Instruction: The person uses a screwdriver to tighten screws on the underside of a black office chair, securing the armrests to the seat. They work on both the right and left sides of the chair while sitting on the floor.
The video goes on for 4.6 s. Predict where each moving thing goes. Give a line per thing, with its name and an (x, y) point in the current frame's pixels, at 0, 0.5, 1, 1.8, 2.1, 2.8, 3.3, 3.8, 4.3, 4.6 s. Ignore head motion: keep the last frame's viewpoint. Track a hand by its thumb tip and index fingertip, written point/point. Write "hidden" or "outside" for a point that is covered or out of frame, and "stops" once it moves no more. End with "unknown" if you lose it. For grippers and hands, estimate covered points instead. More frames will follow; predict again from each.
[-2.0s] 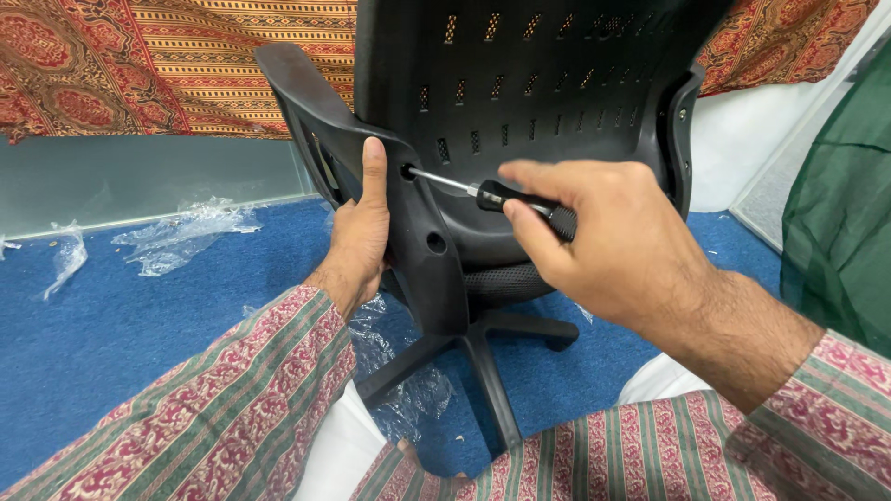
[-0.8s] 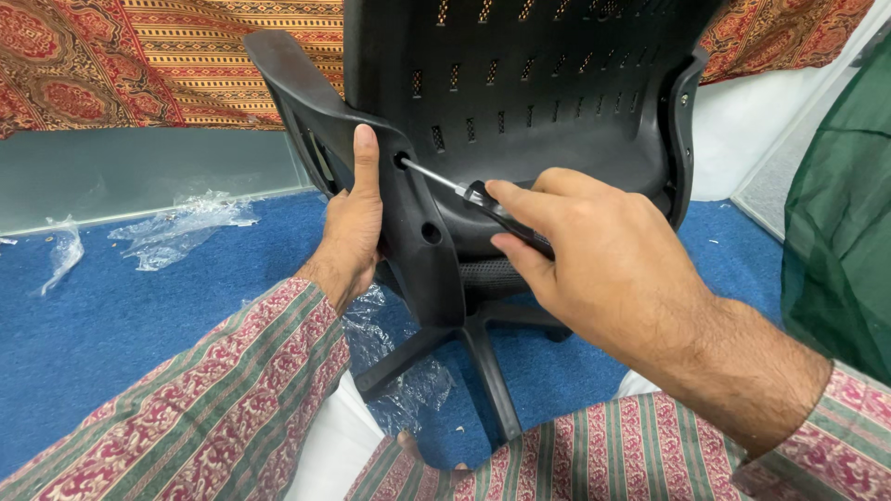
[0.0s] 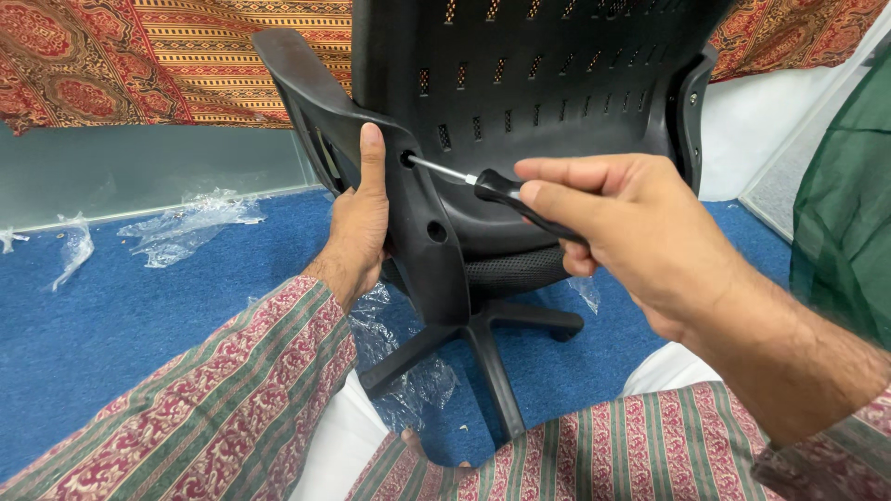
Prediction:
black-handled screwdriver: (501, 189) (497, 202) (492, 206) (500, 206) (497, 206) (473, 224) (482, 225) (465, 229) (468, 222) (466, 211)
left hand: (368, 132)/(395, 187) (367, 134)/(396, 190) (364, 136)/(403, 189) (360, 135)/(392, 185) (329, 127)/(396, 159) (344, 127)/(394, 169) (344, 124)/(394, 169) (348, 127)/(383, 173) (328, 130)/(379, 185) (330, 121)/(383, 177)
right hand: (535, 197)/(516, 181) (530, 198)/(534, 244) (500, 227)/(505, 190) (543, 221)/(526, 225) (528, 190)/(488, 232) (490, 271)/(490, 225) (528, 249)/(505, 238) (484, 247)/(473, 282) (478, 263)/(486, 216) (482, 242)/(451, 233)

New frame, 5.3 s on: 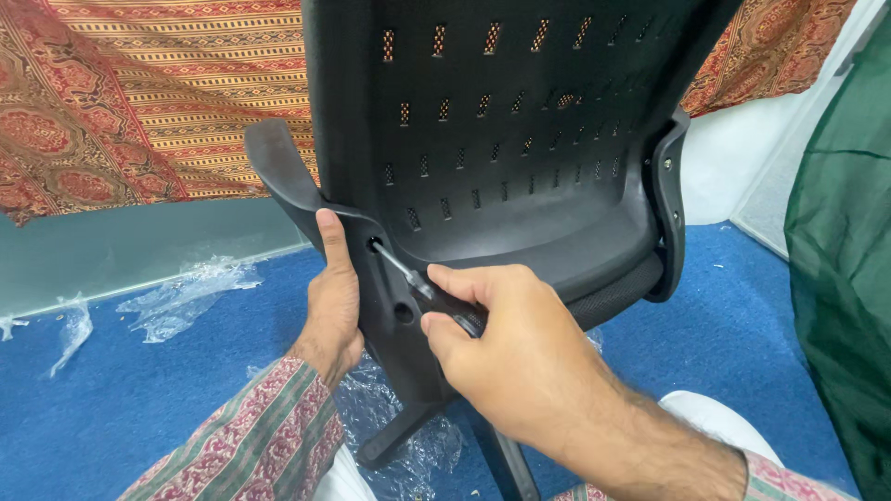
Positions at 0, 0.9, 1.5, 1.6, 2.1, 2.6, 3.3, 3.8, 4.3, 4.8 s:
black-handled screwdriver: (429, 291) (461, 286) (435, 280) (428, 291) (444, 288) (459, 279) (461, 288) (465, 288) (470, 282) (449, 280)
left hand: (320, 216)/(382, 249) (323, 218)/(366, 253) (324, 217)/(375, 253) (324, 216)/(379, 253) (323, 219)/(376, 255) (323, 221)/(373, 257) (322, 222)/(380, 256) (325, 220)/(361, 259) (324, 220)/(372, 258) (323, 219)/(379, 255)
right hand: (420, 319)/(418, 273) (518, 287)/(480, 279) (441, 299)/(449, 279) (441, 349)/(445, 293) (482, 286)/(500, 304) (478, 314)/(484, 276) (491, 323)/(480, 266) (487, 299)/(492, 277) (520, 277)/(496, 294) (473, 303)/(470, 313)

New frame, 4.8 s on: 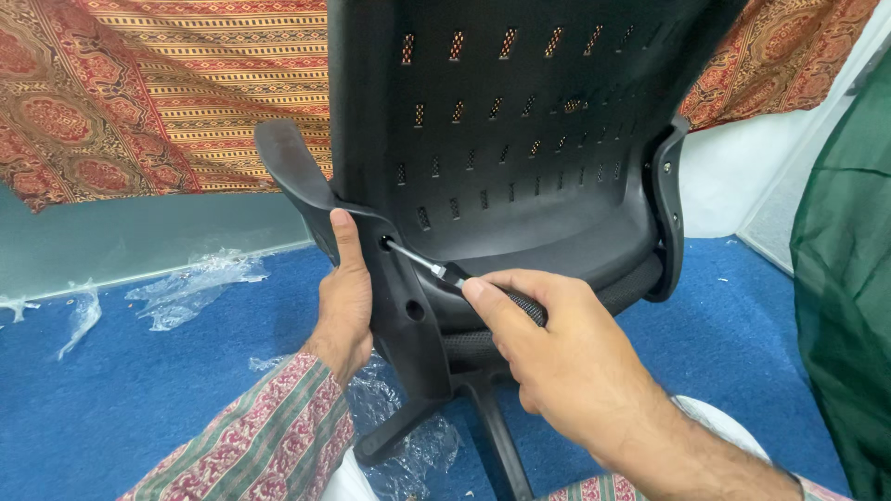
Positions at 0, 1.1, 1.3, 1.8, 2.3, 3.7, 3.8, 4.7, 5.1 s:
black-handled screwdriver: (457, 276) (467, 280) (457, 284) (459, 291) (453, 294) (456, 293) (455, 292) (469, 276) (486, 271)
left hand: (336, 214)/(387, 252) (337, 214)/(365, 260) (337, 217)/(372, 261) (339, 214)/(373, 259) (341, 216)/(383, 259) (344, 214)/(387, 225) (342, 214)/(387, 226) (351, 219)/(383, 219) (353, 219)/(387, 225)
right hand: (480, 298)/(476, 308) (486, 284)/(483, 251) (488, 280)/(467, 290) (486, 279)/(476, 321) (464, 332)/(470, 288) (492, 350)/(480, 286) (486, 342)/(475, 279) (509, 334)/(488, 304) (502, 317)/(530, 239)

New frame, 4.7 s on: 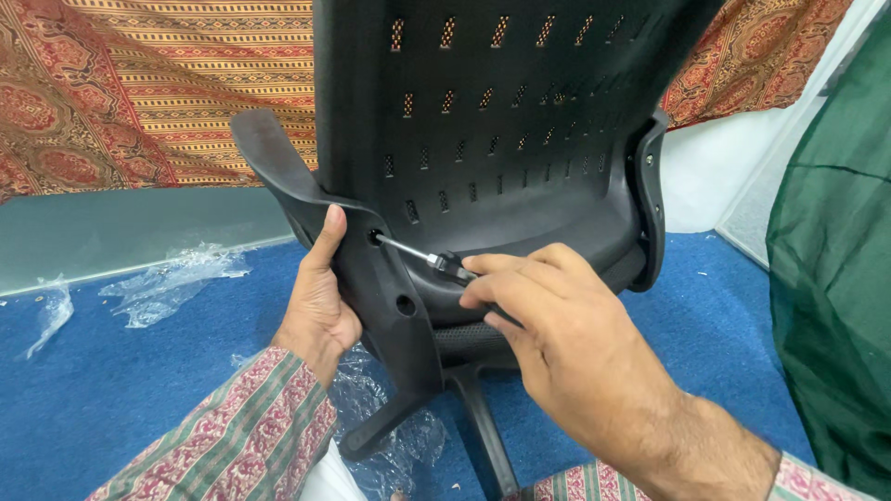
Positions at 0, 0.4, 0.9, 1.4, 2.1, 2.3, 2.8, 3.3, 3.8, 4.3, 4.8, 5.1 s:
black-handled screwdriver: (454, 267) (472, 264) (467, 270) (463, 276) (462, 283) (464, 280) (456, 294) (448, 289) (464, 284) (464, 296) (453, 306) (459, 292)
left hand: (336, 210)/(369, 212) (339, 211)/(374, 218) (336, 209)/(373, 215) (340, 208)/(375, 217) (335, 207)/(375, 214) (338, 211)/(377, 221) (342, 211)/(382, 218) stops
right hand: (494, 326)/(473, 295) (488, 309)/(516, 232) (495, 304)/(502, 248) (493, 287)/(488, 301) (479, 325)/(482, 278) (500, 294)/(488, 269) (488, 305)/(469, 329) (466, 337)/(472, 285) (479, 309)/(483, 267) (520, 300)/(497, 334) (487, 301)/(463, 351) (468, 325)/(478, 284)

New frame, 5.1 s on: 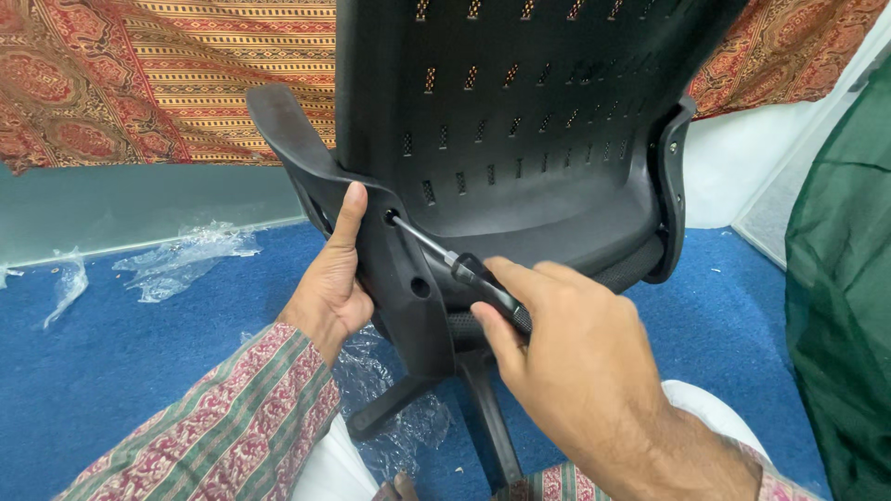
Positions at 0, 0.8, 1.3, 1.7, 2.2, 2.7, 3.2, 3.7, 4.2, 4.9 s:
black-handled screwdriver: (473, 274) (487, 269) (478, 272) (484, 271) (488, 248) (487, 259) (485, 269) (479, 284) (495, 258) (487, 255)
right hand: (481, 309)/(493, 267) (491, 303)/(500, 271) (489, 300)/(481, 269) (481, 304)/(502, 259) (534, 265)/(531, 235) (530, 285)/(533, 272) (524, 329)/(499, 279) (516, 319)/(507, 274) (551, 248)/(528, 256) (499, 281)/(507, 206)

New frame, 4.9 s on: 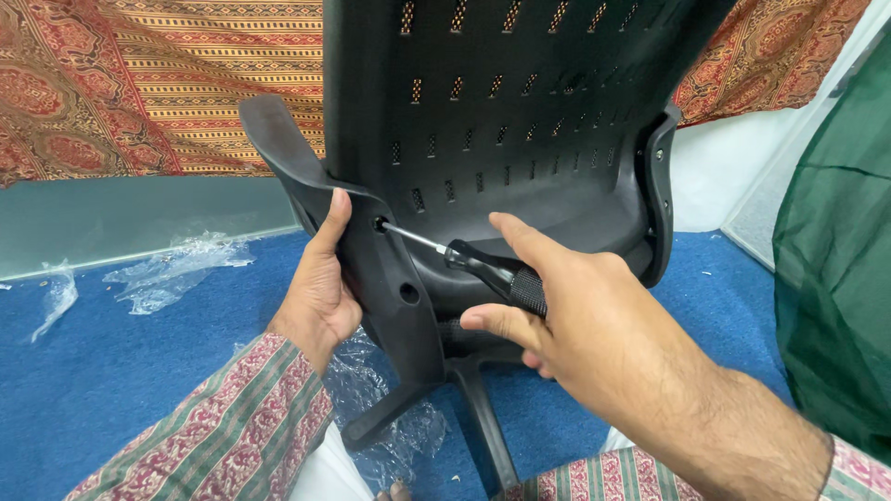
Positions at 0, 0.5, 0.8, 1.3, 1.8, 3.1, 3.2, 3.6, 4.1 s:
right hand: (482, 286)/(489, 212) (488, 308)/(506, 261) (511, 301)/(486, 260) (503, 287)/(496, 232) (508, 285)/(523, 194) (503, 285)/(506, 232) (517, 275)/(510, 241) (525, 294)/(529, 208) (524, 277)/(541, 213)

